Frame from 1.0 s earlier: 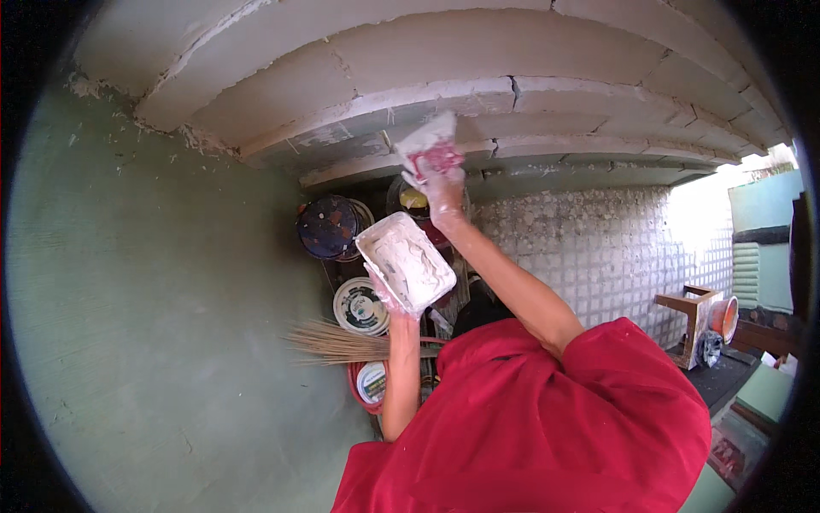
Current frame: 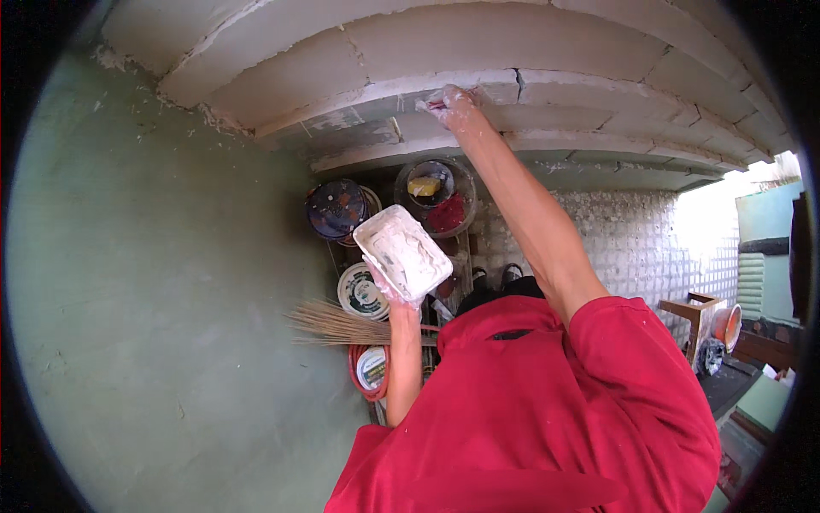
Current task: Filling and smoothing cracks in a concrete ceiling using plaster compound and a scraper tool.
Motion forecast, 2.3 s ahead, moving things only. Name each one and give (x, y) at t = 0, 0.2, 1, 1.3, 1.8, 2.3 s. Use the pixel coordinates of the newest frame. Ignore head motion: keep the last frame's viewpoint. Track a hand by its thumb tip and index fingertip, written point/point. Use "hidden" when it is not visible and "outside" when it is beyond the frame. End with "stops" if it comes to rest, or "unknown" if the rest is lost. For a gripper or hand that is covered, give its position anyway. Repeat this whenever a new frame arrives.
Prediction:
white plastic tub of plaster: (402, 253) (408, 262) (406, 272) (401, 270) (405, 269) (392, 266)
red plaster-covered scraper: (437, 104) (450, 116) (504, 107) (445, 109) (514, 98) (437, 121)
left hand: (363, 257)/(386, 231) (369, 270)/(393, 242) (365, 276)/(392, 248) (360, 275)/(386, 247) (363, 275)/(390, 247) (355, 268)/(375, 242)
right hand: (439, 93)/(442, 90) (449, 102)/(451, 99) (490, 123)/(511, 95) (437, 129)/(451, 96) (491, 109)/(505, 102) (430, 135)/(448, 113)

